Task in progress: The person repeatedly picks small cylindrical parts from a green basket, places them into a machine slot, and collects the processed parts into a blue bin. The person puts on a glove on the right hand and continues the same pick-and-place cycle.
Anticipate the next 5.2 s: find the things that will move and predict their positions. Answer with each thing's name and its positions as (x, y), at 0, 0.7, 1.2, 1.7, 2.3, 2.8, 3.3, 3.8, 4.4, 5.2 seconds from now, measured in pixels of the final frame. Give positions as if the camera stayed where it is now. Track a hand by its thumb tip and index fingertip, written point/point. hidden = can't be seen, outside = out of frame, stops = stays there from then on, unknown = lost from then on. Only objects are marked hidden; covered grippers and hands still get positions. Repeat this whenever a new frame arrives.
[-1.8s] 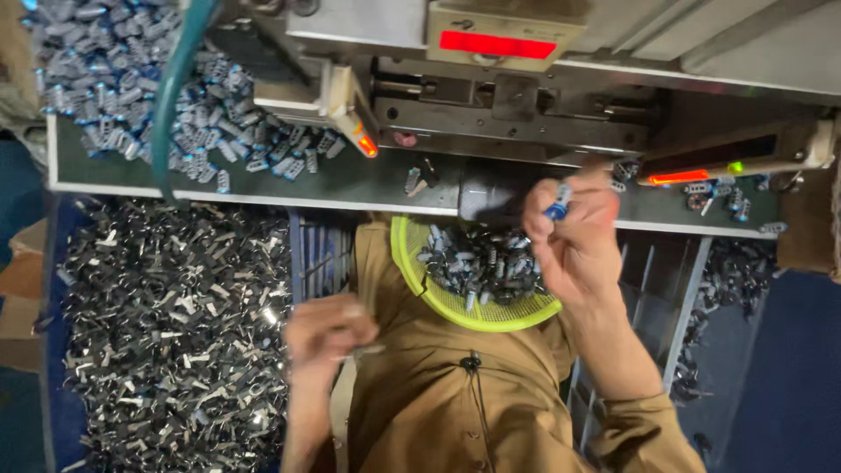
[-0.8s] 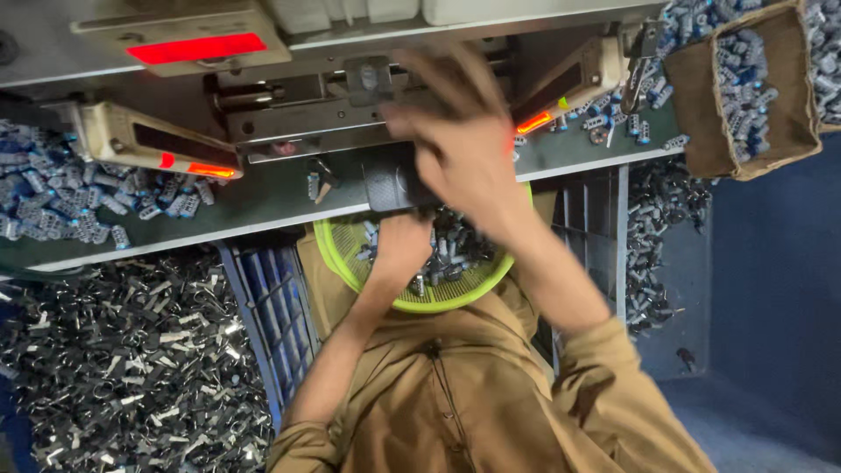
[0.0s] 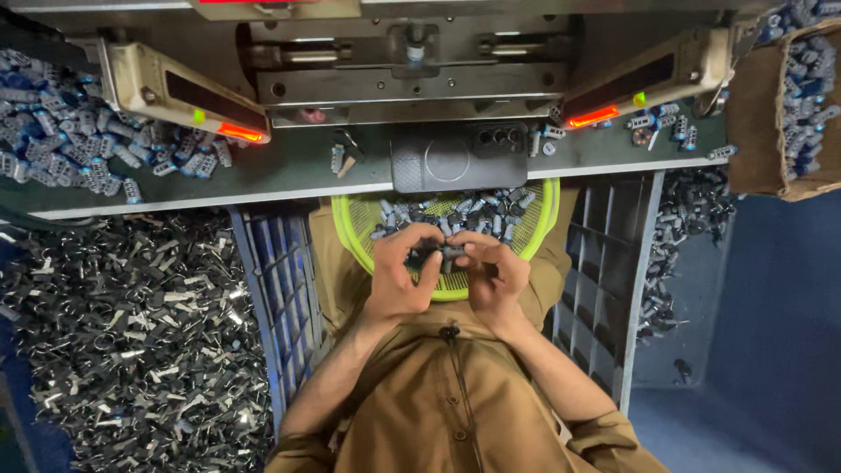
grey lock cylinder with blue cap: (453, 250) (462, 148) hidden hidden hidden hidden hidden hidden hidden hidden
black-headed keys: (426, 252) (383, 252) hidden hidden hidden hidden hidden hidden hidden hidden
grey lock cylinder with blue cap: hidden hidden (413, 258) (433, 242) (456, 70) (410, 42) (410, 42) hidden hidden hidden
black-headed keys: hidden hidden (375, 267) (411, 260) (360, 275) hidden hidden hidden hidden hidden
grey lock cylinder with blue cap: hidden hidden hidden hidden hidden hidden (438, 256) (449, 244) (456, 241) (452, 248)
black-headed keys: hidden hidden hidden hidden hidden hidden (418, 272) (414, 250) (418, 246) (400, 259)
left hand: (436, 255)/(437, 240) (388, 251)/(397, 235) (391, 271)/(382, 265) (409, 260)/(407, 248) (366, 285)/(390, 267) (444, 234)/(447, 215) (439, 257)/(435, 241) (433, 258)/(425, 240) (441, 253)/(432, 234) (429, 277)/(432, 263)
right hand: (466, 245)/(469, 245) (453, 140)/(487, 127) (421, 271)/(408, 243) (438, 246)/(454, 234) (478, 80)/(473, 61) (461, 113)/(433, 92) (449, 269)/(432, 251) (470, 242)/(466, 242) (471, 243)/(477, 238) (454, 244)/(469, 237)

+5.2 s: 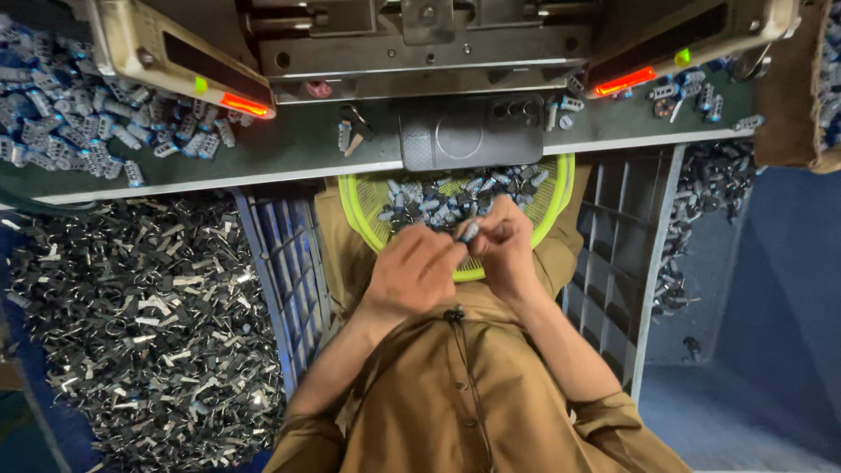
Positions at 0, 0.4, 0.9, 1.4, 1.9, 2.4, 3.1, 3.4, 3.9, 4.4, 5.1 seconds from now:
grey lock cylinder with blue cap: (469, 233) (488, 120) (452, 71) (412, 15) (412, 15) hidden hidden hidden hidden hidden hidden
grey lock cylinder with blue cap: hidden hidden hidden (422, 245) (430, 225) outside hidden hidden hidden hidden hidden
black-headed keys: hidden hidden hidden (398, 240) (413, 259) (348, 271) hidden hidden hidden hidden hidden
grey lock cylinder with blue cap: hidden hidden hidden hidden hidden hidden hidden hidden (475, 223) (463, 223) outside
black-headed keys: hidden hidden hidden hidden hidden hidden hidden hidden (464, 238) (449, 233) (284, 256)
left hand: (449, 263)/(453, 249) (429, 251)/(428, 251) (434, 251)/(436, 253) (415, 245)/(406, 230) (389, 276)/(384, 259) (305, 275)/(362, 268) (407, 246)/(407, 241) (475, 210)/(480, 194) (462, 220)/(458, 207) (443, 241)/(444, 231) (253, 254)/(266, 236)
right hand: (471, 229)/(486, 220) (486, 121)/(513, 108) (451, 38)/(424, 11) (439, 246)/(430, 234) (428, 226)/(438, 213) (469, 24)/(459, 4) (452, 223)/(446, 210) (492, 218)/(499, 201) (474, 220)/(474, 208) (458, 223)/(470, 208) outside

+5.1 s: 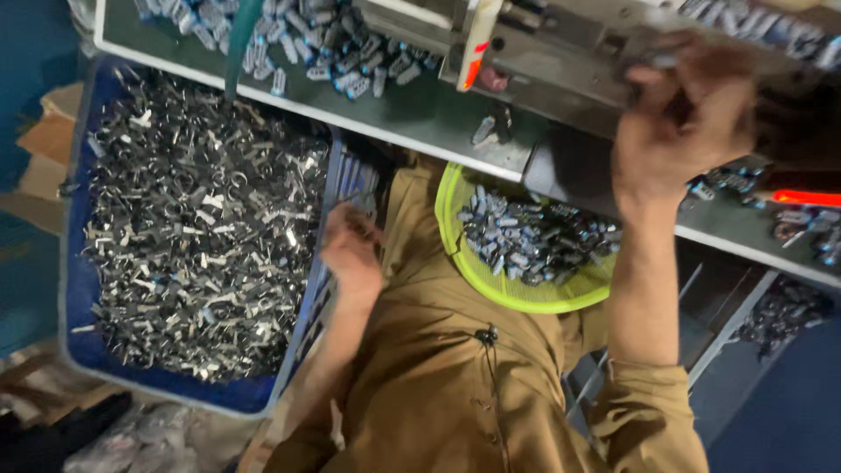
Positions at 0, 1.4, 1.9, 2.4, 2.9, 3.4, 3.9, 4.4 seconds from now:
grey lock cylinder with blue cap: hidden (542, 248) (630, 63) (603, 64) (579, 64) hidden hidden hidden
black-headed keys: hidden (501, 269) (460, 248) hidden hidden hidden hidden hidden
grey lock cylinder with blue cap: hidden hidden hidden hidden (523, 259) (535, 270) (538, 265) (615, 55)
black-headed keys: hidden hidden hidden hidden (513, 254) (514, 262) (519, 274) (479, 278)
left hand: (332, 204)/(349, 193) (492, 271)/(501, 259) (466, 249)/(477, 247) (488, 260)/(488, 255) (511, 247)/(522, 236) (525, 272)/(524, 260) (523, 280)/(524, 270) (483, 263)/(490, 270)
right hand: (671, 60)/(681, 63) (546, 249)/(568, 248) (665, 62)/(656, 64) (660, 89)/(649, 95) (538, 266)/(548, 251) (549, 275)/(572, 271) (544, 261)/(572, 261) (658, 84)/(665, 62)

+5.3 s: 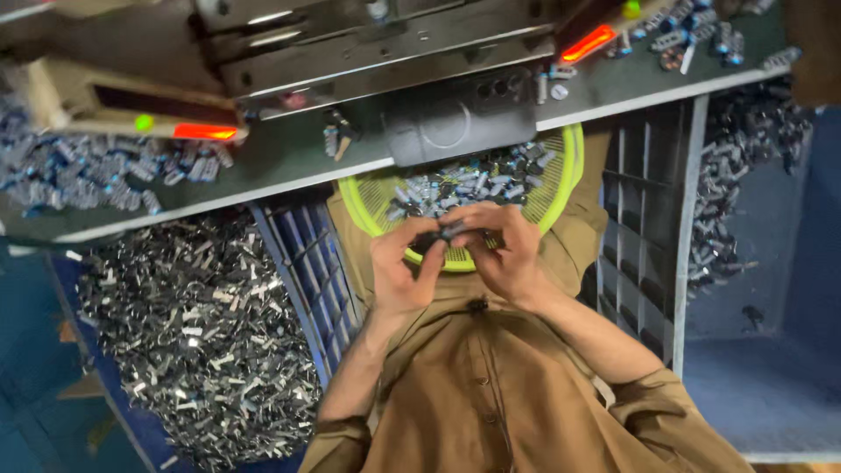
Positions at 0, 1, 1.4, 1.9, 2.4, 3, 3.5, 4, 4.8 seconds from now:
grey lock cylinder with blue cap: (453, 230) outside (367, 17) hidden hidden hidden hidden hidden hidden
grey lock cylinder with blue cap: hidden hidden hidden hidden (446, 281) (480, 230) (489, 108) outside (406, 19)
black-headed keys: hidden hidden (446, 243) (420, 276) (427, 285) (462, 247) (444, 242) (414, 247) hidden
left hand: (439, 244)/(435, 231) (461, 218)/(465, 204) (443, 238)/(438, 228) (404, 250)/(405, 246) (414, 291)/(413, 283) (469, 251)/(464, 239) (441, 236)/(456, 231) (417, 233)/(433, 245) (447, 239)/(429, 223)
right hand: (470, 230)/(477, 221) (418, 43)/(380, 5) (465, 231)/(465, 221) (467, 263)/(454, 246) (456, 282)/(433, 267) (473, 229)/(489, 212) (485, 103)/(521, 92) (447, 2)/outside (463, 238)/(457, 224)

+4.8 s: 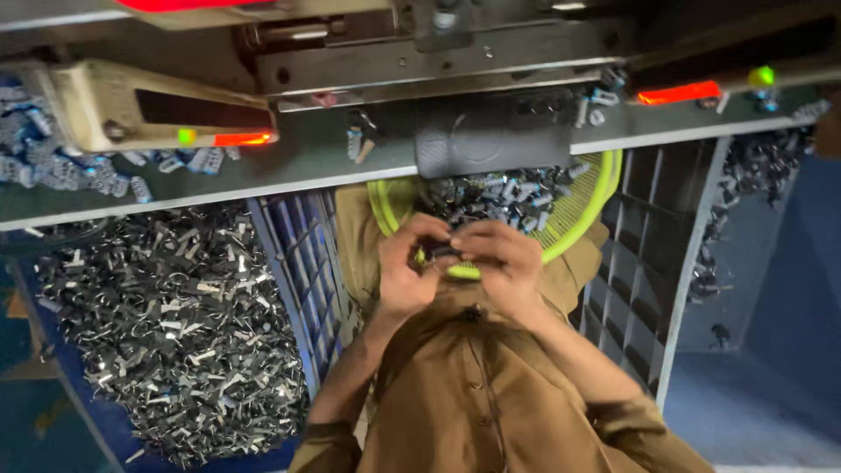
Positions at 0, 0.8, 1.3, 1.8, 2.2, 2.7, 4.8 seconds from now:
grey lock cylinder with blue cap: (449, 250) (468, 42) (449, 27) (433, 13) (433, 13) hidden hidden
grey lock cylinder with blue cap: hidden hidden hidden (491, 232) (509, 207) outside hidden
black-headed keys: hidden hidden hidden (463, 234) (451, 260) (418, 254) hidden
left hand: (460, 255)/(444, 237) (438, 251)/(439, 231) (489, 188)/(488, 173) (480, 241)/(475, 226) (461, 264)/(454, 256) (442, 266)/(428, 241) (461, 197)/(468, 170)
right hand: (470, 250)/(467, 237) (493, 76)/(491, 41) (485, 77)/(462, 44) (498, 225)/(506, 214) (504, 204)/(524, 188) outside (471, 55)/outside

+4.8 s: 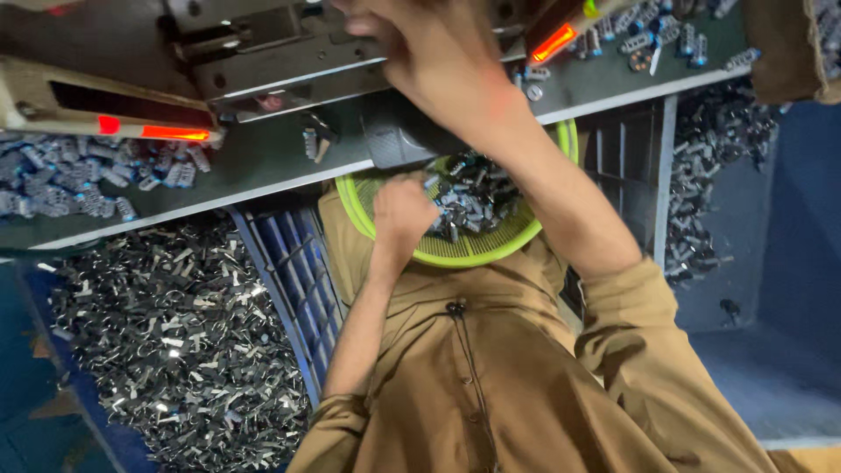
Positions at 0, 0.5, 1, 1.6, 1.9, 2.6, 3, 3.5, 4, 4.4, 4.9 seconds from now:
grey lock cylinder with blue cap: hidden (462, 230) (459, 232) (396, 5) (383, 1) (382, 7) hidden hidden hidden hidden hidden
black-headed keys: hidden (445, 246) (419, 238) (400, 233) (383, 240) hidden hidden hidden hidden hidden hidden
grey lock cylinder with blue cap: hidden hidden hidden hidden hidden (447, 222) (461, 135) (359, 8) (368, 15) (368, 15) hidden
black-headed keys: hidden hidden hidden hidden hidden (406, 231) (347, 273) hidden hidden hidden hidden
grey lock cylinder with blue cap: hidden hidden hidden hidden hidden hidden hidden hidden (465, 228) (487, 190) outside
black-headed keys: hidden hidden hidden hidden hidden hidden hidden hidden (445, 239) (434, 239) (419, 240)
left hand: (430, 191)/(434, 165) (438, 247)/(435, 228) (434, 231)/(429, 225) (401, 221)/(413, 223) (389, 229)/(405, 237) (420, 235)/(413, 221) (311, 269)/(354, 268) (446, 195)/(444, 187) (451, 234)/(446, 221) (439, 238)/(439, 232) (425, 251)/(420, 233)
right hand: (390, 47)/outside (456, 231)/(461, 217) (462, 231)/(476, 218) (406, 5)/outside (410, 39)/(388, 39) (437, 223)/(456, 202) (435, 125)/(435, 101) (402, 18)/outside (474, 222)/(470, 209) (491, 188)/(496, 180) outside

